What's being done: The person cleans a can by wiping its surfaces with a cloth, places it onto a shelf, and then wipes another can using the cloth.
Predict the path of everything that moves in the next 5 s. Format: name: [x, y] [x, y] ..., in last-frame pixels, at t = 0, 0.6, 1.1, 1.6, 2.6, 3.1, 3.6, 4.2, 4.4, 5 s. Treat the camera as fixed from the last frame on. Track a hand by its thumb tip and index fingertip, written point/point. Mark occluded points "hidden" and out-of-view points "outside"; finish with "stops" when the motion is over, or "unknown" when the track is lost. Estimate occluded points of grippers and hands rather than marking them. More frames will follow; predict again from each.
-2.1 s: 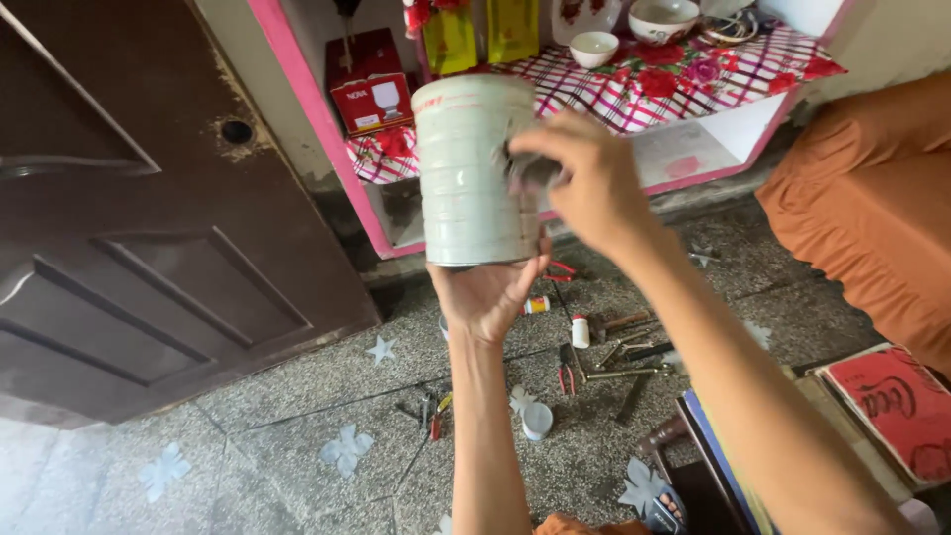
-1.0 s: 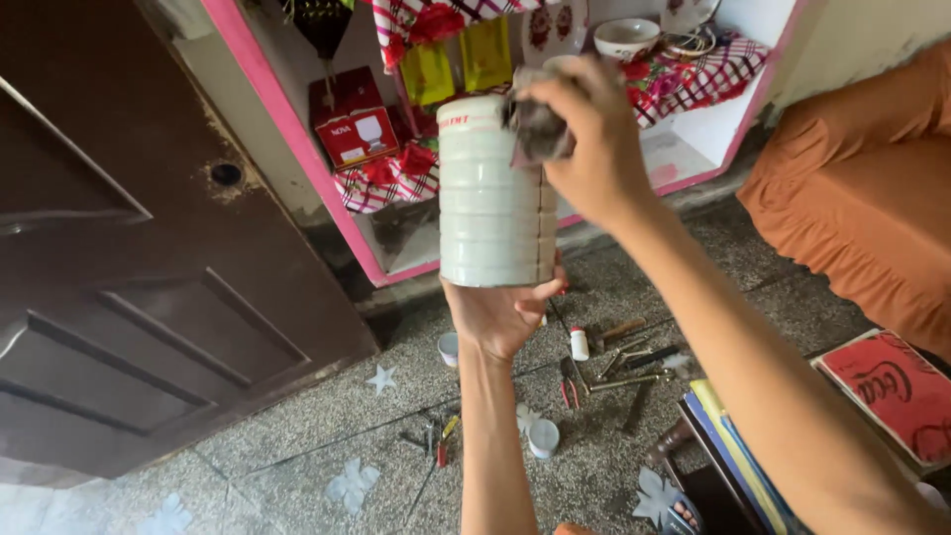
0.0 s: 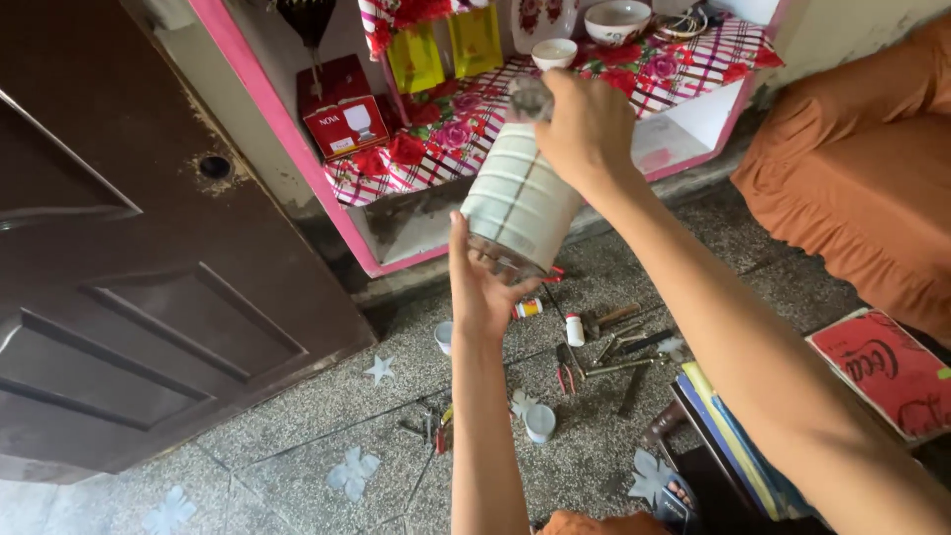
large white ribbed can with red label: [523, 201] [512, 193] [490, 169] [485, 163] [463, 172] [449, 189] [449, 202] [455, 208] [445, 187] [468, 198]
dark gray cloth: [529, 101] [515, 123] [476, 225] [523, 135] [511, 152] [495, 203] [493, 220] [510, 125] [493, 126] [509, 201]
left hand: [455, 223]/[488, 222] [441, 239]/[491, 234] [424, 236]/[483, 229] [416, 234]/[489, 226] [399, 249]/[477, 228] [401, 257]/[466, 216] [423, 259]/[473, 224] [429, 255]/[497, 220] [428, 241]/[494, 202] [422, 262]/[478, 219]
right hand: [542, 113]/[549, 103] [534, 119]/[516, 106] [468, 223]/[459, 212] [512, 141]/[510, 124] [508, 162]/[506, 147] [492, 204]/[481, 187] [500, 227]/[488, 210] [499, 118]/[501, 97] [498, 133]/[498, 112] [506, 207]/[512, 185]

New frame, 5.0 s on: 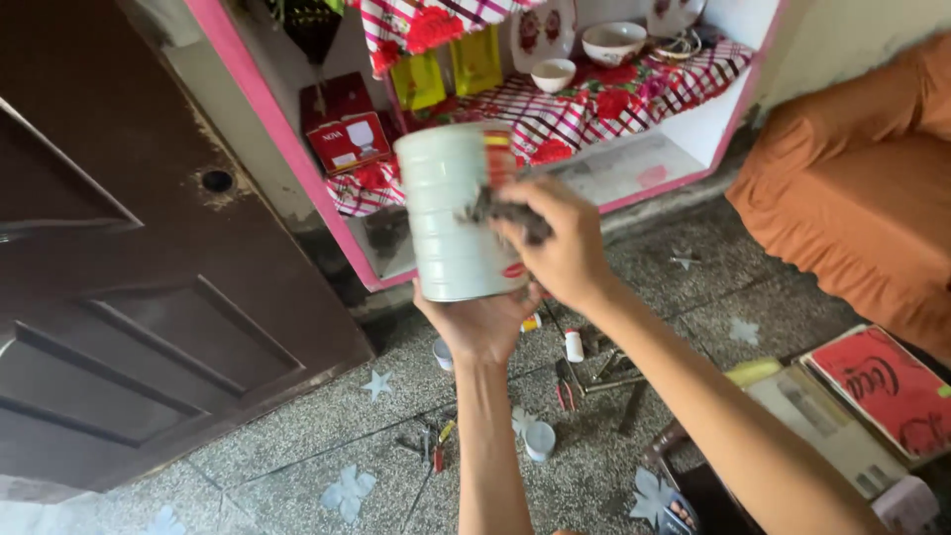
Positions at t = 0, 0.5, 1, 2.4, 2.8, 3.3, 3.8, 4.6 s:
large white ribbed can with red label: [462, 213] [449, 214] [433, 220] [478, 242] [468, 259] [449, 260] [438, 264] [436, 270]
dark gray cloth: [502, 215] [467, 230] [511, 238] [542, 207] [554, 204] [583, 222] [524, 256] [492, 261]
left hand: [417, 276]/[472, 233] [408, 290]/[475, 253] [393, 295]/[459, 258] [458, 239]/[401, 218] [420, 249]/[397, 253] [402, 258]/[386, 288] [392, 267]/[378, 306] [396, 278]/[391, 312]
right hand: [499, 221]/[505, 199] [484, 244]/[466, 226] [517, 232]/[520, 220] [523, 218]/[509, 205] [545, 191]/[534, 193] [580, 219]/[584, 192] [546, 247]/[536, 222] [495, 257]/[477, 231]

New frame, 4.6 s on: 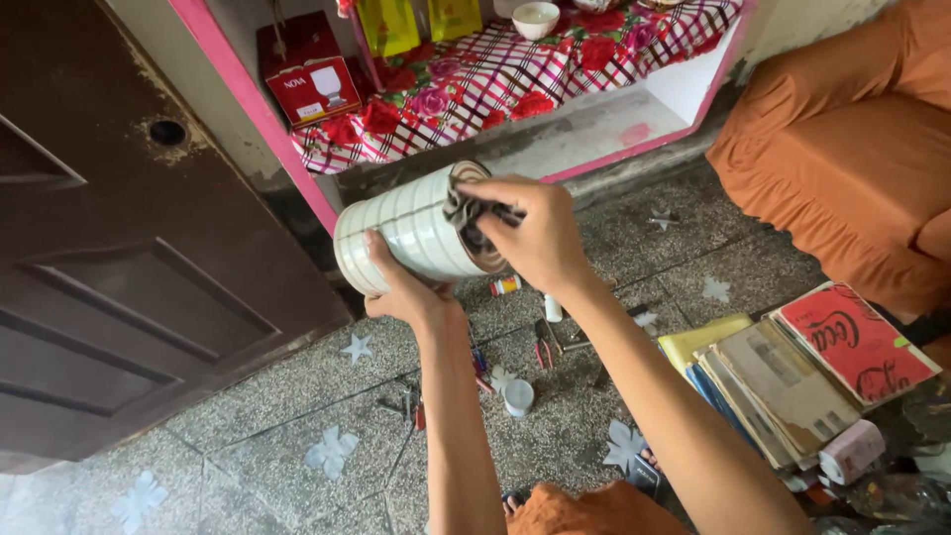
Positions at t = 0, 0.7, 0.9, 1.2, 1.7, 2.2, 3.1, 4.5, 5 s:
large white ribbed can with red label: [418, 227] [414, 233] [428, 230] [433, 226] [414, 239] [403, 237] [446, 152] [386, 205] [379, 192]
dark gray cloth: [475, 217] [485, 246] [491, 209] [514, 218] [483, 198] [506, 204] [491, 190] [412, 220] [404, 206]
left hand: [374, 235]/[371, 272] [366, 241]/[363, 284] [385, 234]/[377, 274] [383, 233]/[378, 265] [372, 247]/[360, 284] [385, 224]/[328, 259] [477, 170]/[407, 117] [399, 212]/[359, 199] [392, 197]/[356, 197]
right hand: [479, 213]/[459, 184] [500, 253]/[482, 226] [495, 211]/[477, 182] [523, 222]/[507, 194] [480, 206]/[469, 175] [481, 193]/[477, 193] [462, 227]/[464, 167] [395, 230]/[399, 196] [390, 216]/[392, 189]

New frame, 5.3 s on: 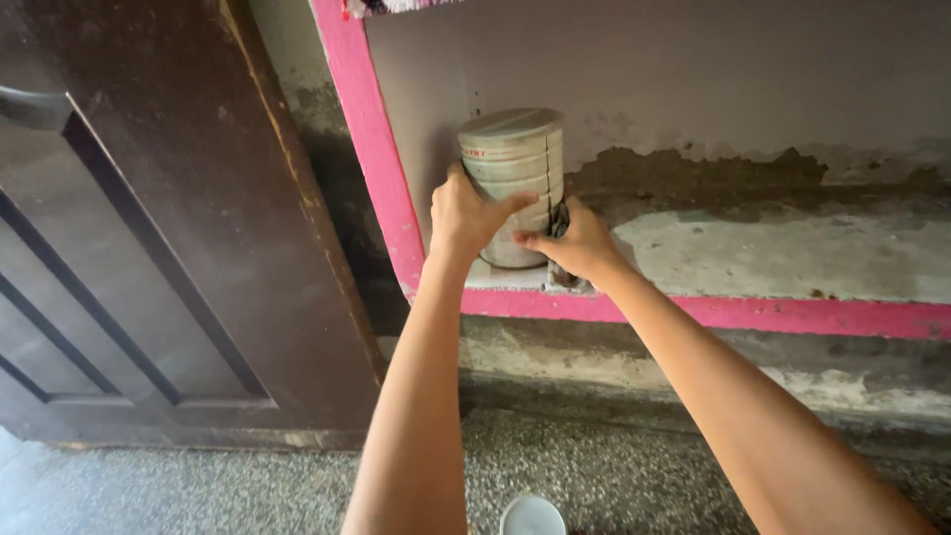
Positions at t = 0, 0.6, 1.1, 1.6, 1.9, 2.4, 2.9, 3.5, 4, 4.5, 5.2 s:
large white ribbed can with red label: [513, 187] [500, 166] [500, 153] [486, 165] [492, 159] [491, 150] [491, 149] [487, 178] hidden hidden hidden
dark gray cloth: [560, 247] [541, 218] [539, 208] [512, 242] [511, 236] [514, 230] [512, 230] [519, 273] [575, 509] [555, 528] outside
small can with pink and purple label: [532, 519] [532, 519] [532, 519] [532, 519] [532, 519] [532, 519] [532, 519] [532, 519] [532, 519] [501, 486] [684, 333]
left hand: [536, 200]/[469, 175] [523, 182]/[445, 143] [519, 191]/[471, 197] [489, 224]/[488, 206] [490, 221]/[488, 196] [488, 218]/[497, 152] [490, 229]/[472, 170] [486, 248]/[478, 236] [474, 472]/[466, 466] [469, 456]/[471, 463] outside/[440, 222]
right hand: [513, 243]/[543, 200] [510, 219]/[545, 194] [522, 223]/[555, 186] [529, 235]/[533, 208] [522, 219]/[504, 197] [537, 211]/[524, 157] [540, 224]/[523, 153] [528, 272]/[528, 261] [531, 486]/[557, 457] [511, 481]/[528, 476] [679, 346]/[710, 375]

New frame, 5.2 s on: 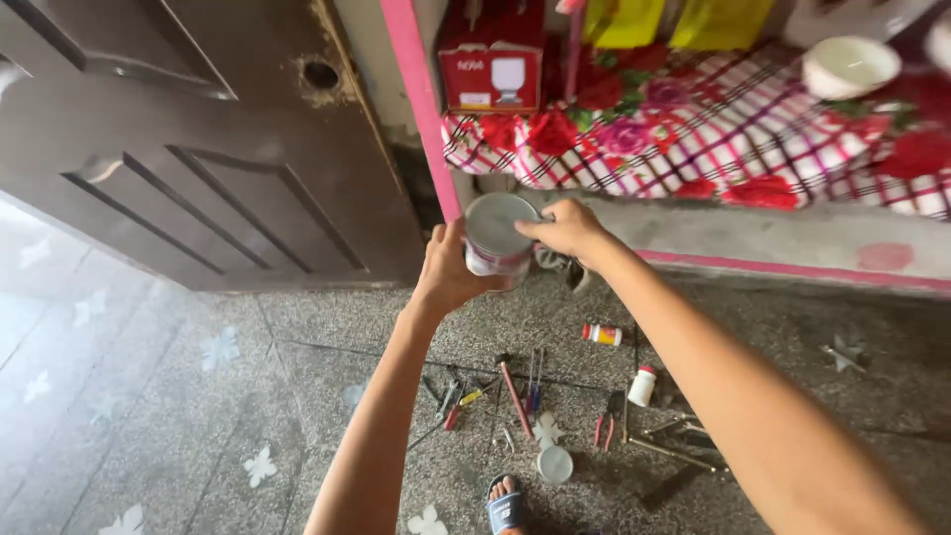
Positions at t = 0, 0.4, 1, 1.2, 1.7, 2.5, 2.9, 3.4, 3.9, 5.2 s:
dark gray cloth: [562, 263] [617, 177] [587, 74] [508, 88] [501, 80] [511, 156] [499, 79] [509, 142] [526, 30] [538, 119]
small can with pink and purple label: [499, 238] [493, 178] [471, 141] [462, 130] [473, 107] [439, 94] [471, 125] [456, 76] [497, 74] [478, 61]
left hand: [502, 266]/[464, 207] [533, 195]/[444, 119] [511, 217]/[446, 84] [508, 212]/[445, 77] [506, 192]/[438, 29] [483, 192]/[418, 4] [505, 211]/[455, 14] [484, 173]/outside [529, 179]/outside [508, 187]/outside
right hand: [521, 229]/[531, 233] [627, 81]/[609, 124] [586, 42]/[579, 27] [483, 64]/[505, 75] [525, 69]/[514, 45] [534, 165]/[521, 148] [515, 95]/[499, 42] [522, 147]/[514, 128] [536, 40]/outside [511, 98]/[495, 51]

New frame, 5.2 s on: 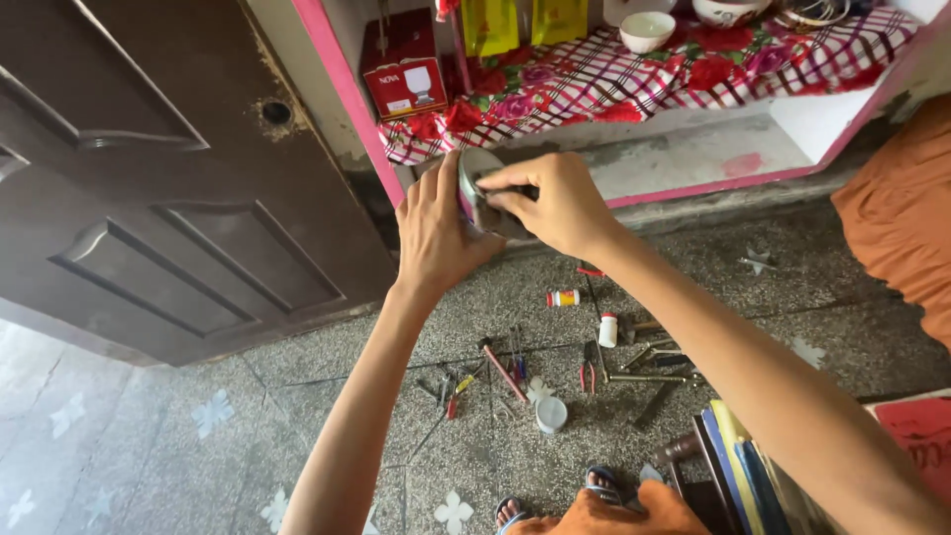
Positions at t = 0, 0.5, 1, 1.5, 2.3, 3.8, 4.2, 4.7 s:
dark gray cloth: [508, 208] [513, 175] [510, 188] [513, 164] [520, 153] [500, 133] [491, 180] [505, 119]
small can with pink and purple label: [478, 192] [496, 198] [477, 179] [490, 181] [494, 224] [476, 172] [454, 149] [482, 162]
left hand: [498, 240]/[450, 148] [516, 243]/[465, 150] [505, 221]/[444, 134] [511, 222]/[456, 133] [516, 204]/[473, 183] [447, 124]/[435, 131] [415, 106]/[441, 115] [427, 120]/[475, 125]
right hand: [494, 202]/[483, 183] [505, 167]/[493, 147] [501, 183]/[485, 167] [512, 165]/[500, 151] [516, 138]/[507, 122] [506, 128]/[487, 102] [502, 175]/[485, 159] [510, 110]/[492, 91]

